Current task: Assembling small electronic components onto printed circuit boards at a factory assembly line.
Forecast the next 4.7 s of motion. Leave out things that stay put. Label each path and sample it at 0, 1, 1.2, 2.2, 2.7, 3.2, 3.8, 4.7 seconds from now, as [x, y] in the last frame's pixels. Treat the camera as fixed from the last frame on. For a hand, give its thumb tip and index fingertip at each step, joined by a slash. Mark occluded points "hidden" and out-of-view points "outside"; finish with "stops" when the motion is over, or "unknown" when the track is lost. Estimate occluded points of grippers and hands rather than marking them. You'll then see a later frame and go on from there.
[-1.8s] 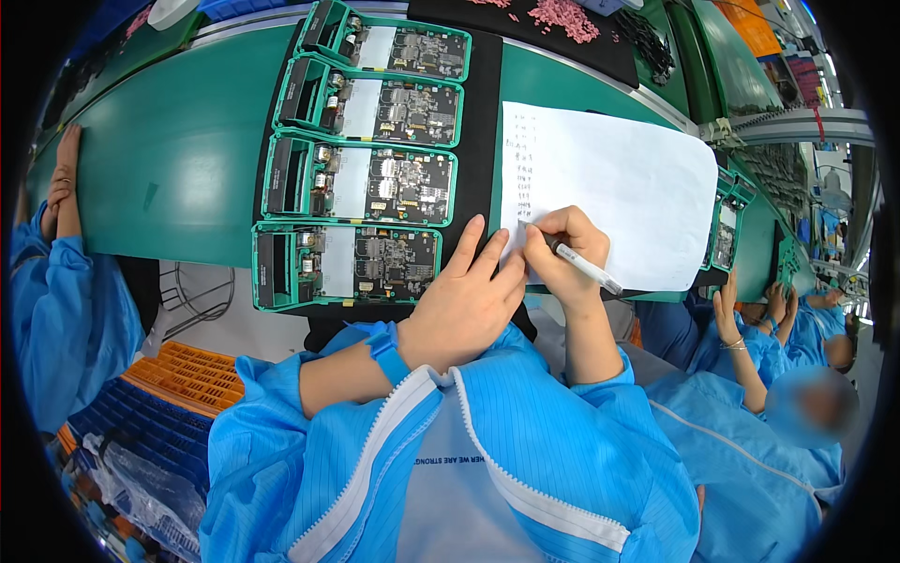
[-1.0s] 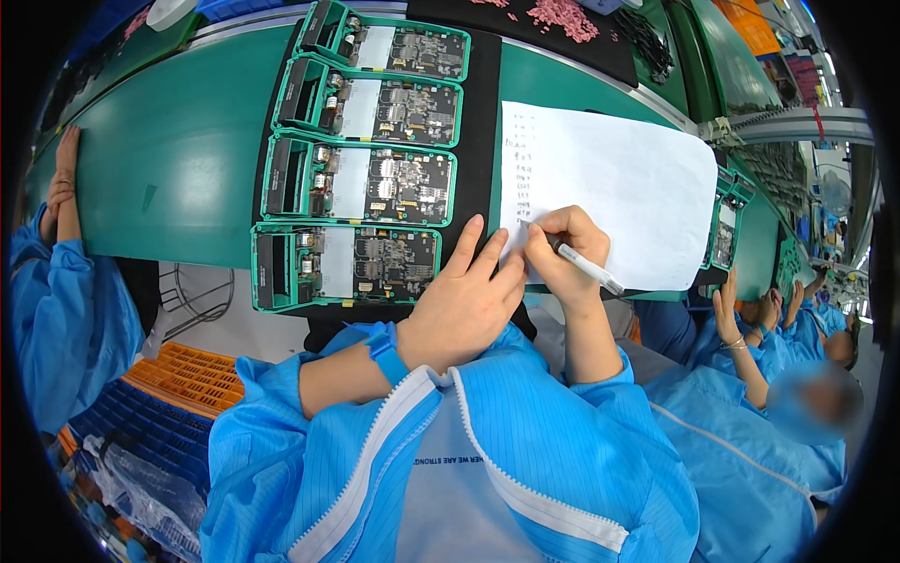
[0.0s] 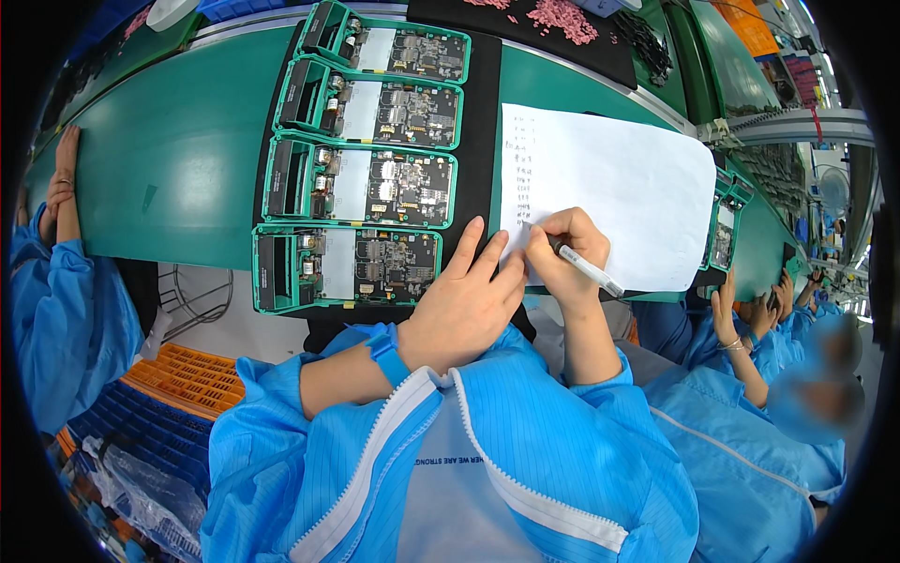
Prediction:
white pen with dark grip: [581, 263] [586, 264] [586, 264] [591, 256] [574, 212] [579, 198] [579, 198] hidden
left hand: [508, 303]/[517, 273] [511, 302]/[520, 273] [503, 318]/[523, 268] [500, 317]/[521, 269] [497, 312]/[518, 268] [252, 233]/[235, 192] [274, 163]/[270, 135] [278, 173]/[281, 141]
right hand: [536, 229]/[547, 236] [542, 230]/[552, 237] [542, 228]/[554, 234] [556, 221]/[566, 216] [590, 188]/[573, 158] [561, 253]/[553, 227] [479, 283]/[492, 238] [469, 287]/[486, 235]

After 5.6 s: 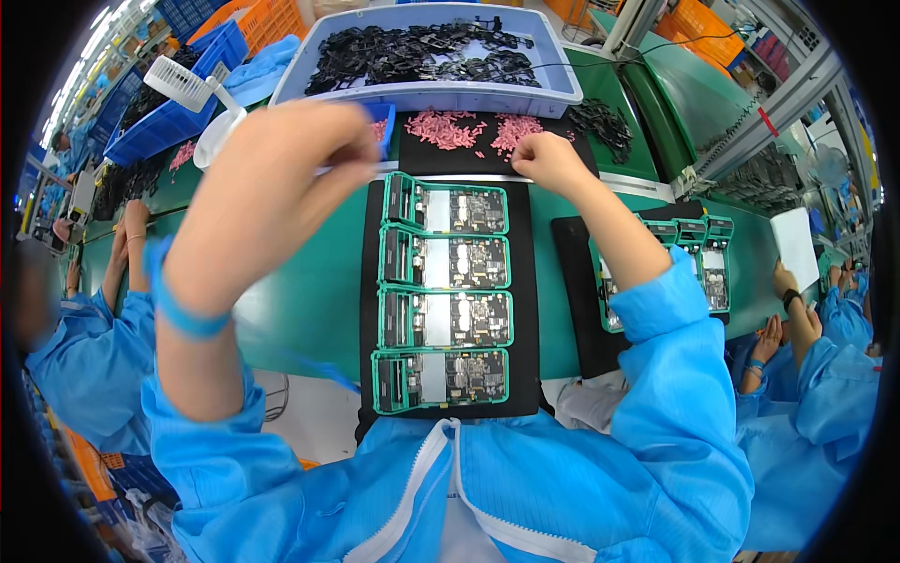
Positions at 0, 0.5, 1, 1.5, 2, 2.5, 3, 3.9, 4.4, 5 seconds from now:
black tray of four green circuit-board housings: [449, 293] [449, 293] [449, 293] [449, 293] [449, 293] [397, 310] [339, 285] [409, 277] stops
left hand: [367, 169]/[358, 158] [467, 151]/[465, 146] [464, 149]/[463, 143] [416, 164]/[413, 159] [320, 418]/[310, 418] [336, 394]/[328, 372] [241, 319]/[234, 294] [316, 260]/[308, 231] [301, 189]/[302, 189] [323, 191]/[322, 196]
right hand: [516, 165]/[518, 164] [482, 158]/[485, 158] [515, 137]/[515, 134] [536, 172]/[542, 169] [539, 306]/[543, 260] [488, 371]/[490, 315] [415, 405]/[402, 378] [543, 324]/[554, 279] [497, 142]/[498, 130] [400, 83]/[412, 57]

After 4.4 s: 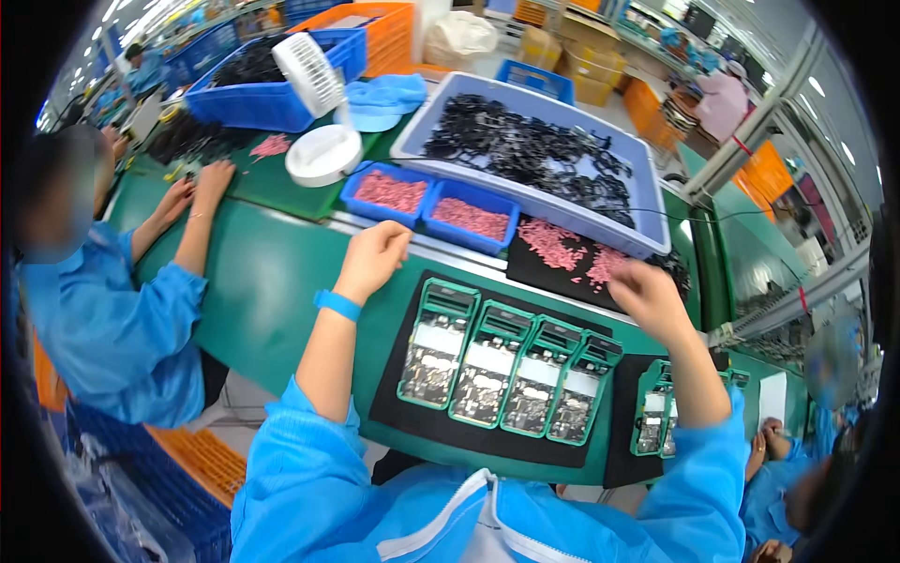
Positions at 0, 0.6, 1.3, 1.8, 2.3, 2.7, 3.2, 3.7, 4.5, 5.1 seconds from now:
handful of black plastic brackets: hidden [533, 167] [545, 133] [392, 237] [416, 243] [421, 240] [390, 234] [396, 238] [403, 250] [411, 247]
small black plastic bracket: hidden hidden hidden hidden hidden [433, 223] [422, 379] [424, 383] stops
small black plastic bracket: hidden hidden hidden hidden hidden hidden hidden hidden [411, 259] [480, 406]
left hand: [412, 249]/[409, 247] [431, 259]/[426, 262] [418, 240]/[408, 218] [365, 225]/[409, 209] [419, 249]/[418, 214] [433, 255]/[423, 206] [383, 222]/[398, 206] [383, 222]/[404, 210] [371, 226]/[406, 210] [373, 225]/[412, 209]
right hand: [613, 288]/[614, 274] [523, 175]/[539, 152] [543, 148]/[545, 126] [410, 276]/[393, 234] [430, 227]/[439, 212] [447, 214]/[449, 203] [452, 371]/[434, 358] [445, 386]/[429, 379] [441, 261]/[436, 259] [503, 407]/[493, 405]

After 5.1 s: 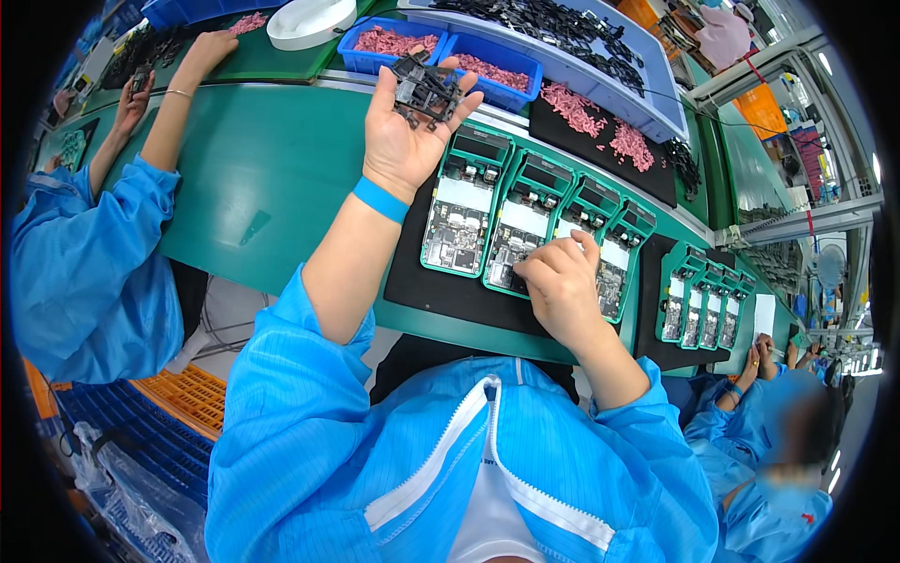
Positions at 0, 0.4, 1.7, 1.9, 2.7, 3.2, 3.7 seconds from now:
handful of black plastic brackets: [425, 90] [436, 92] [427, 93] [434, 95] [461, 111] [444, 99] [401, 89]
small black plastic bracket: hidden hidden hidden hidden [472, 93] [612, 247] [596, 298]
left hand: [380, 67]/[426, 50] [389, 67]/[439, 49] [387, 67]/[429, 51] [384, 70]/[437, 52] [436, 81]/[471, 66] [429, 74]/[459, 55] [370, 69]/[405, 49]
right hand: [533, 274]/[524, 272] [537, 237]/[528, 229] [576, 291]/[565, 283] [574, 295]/[565, 283] [486, 104]/[485, 97] [629, 258]/[627, 253] [613, 308]/[606, 302]

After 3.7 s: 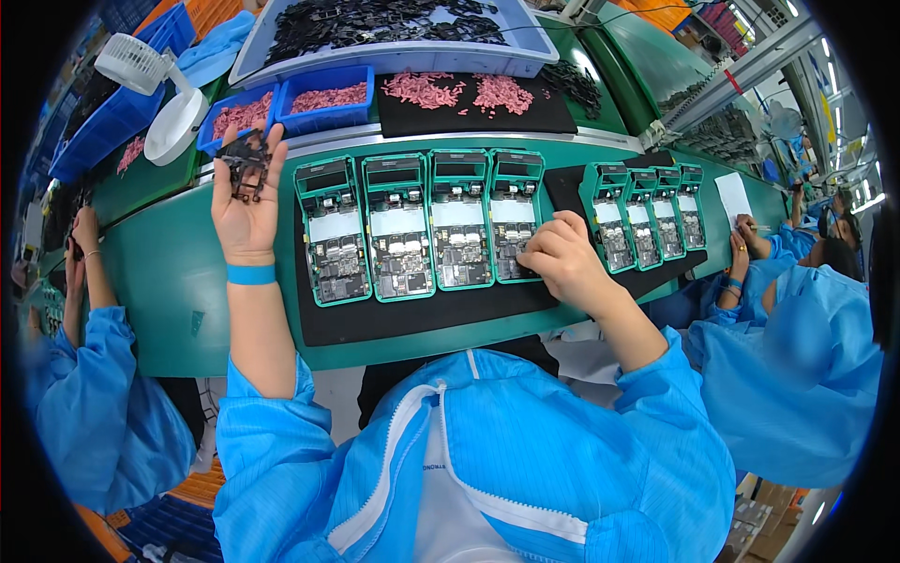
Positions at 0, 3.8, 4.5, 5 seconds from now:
left hand: [214, 162]/[237, 127] [241, 338]/[209, 327] [326, 277]/[289, 255] [334, 265]/[293, 252]
right hand: [540, 264]/[528, 261] [515, 297]/[521, 271] [554, 255]/[554, 225] [521, 208]/[525, 193]

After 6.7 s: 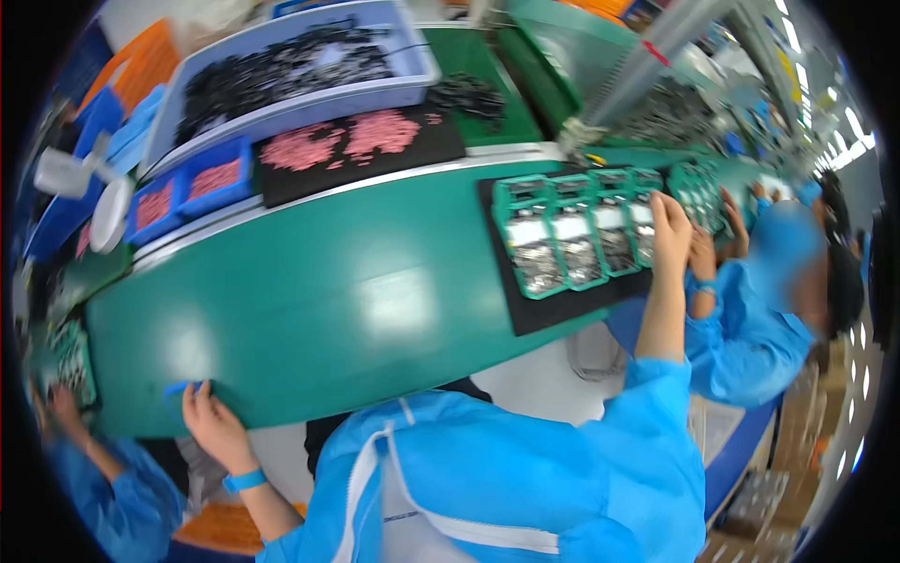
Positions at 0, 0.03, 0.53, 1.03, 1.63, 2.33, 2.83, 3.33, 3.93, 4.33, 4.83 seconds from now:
left hand: [212, 401]/[202, 387] [214, 404]/[205, 389] [266, 475]/[259, 460] [258, 493]/[245, 471] [341, 171]/[337, 169] [323, 223]/[317, 218] [318, 228]/[311, 227] [322, 235]/[315, 236] [321, 241]/[314, 242] [324, 250]/[317, 251] [316, 280]/[311, 280]
right hand: [648, 194]/[645, 190] [642, 199]/[639, 193] [368, 217]/[363, 202] [350, 165]/[347, 160] [372, 218]/[377, 217] [377, 214]/[383, 211] [367, 219]/[373, 217] [378, 220]/[385, 218] [374, 222]/[380, 221] [372, 227]/[379, 227] [350, 240]/[355, 237]

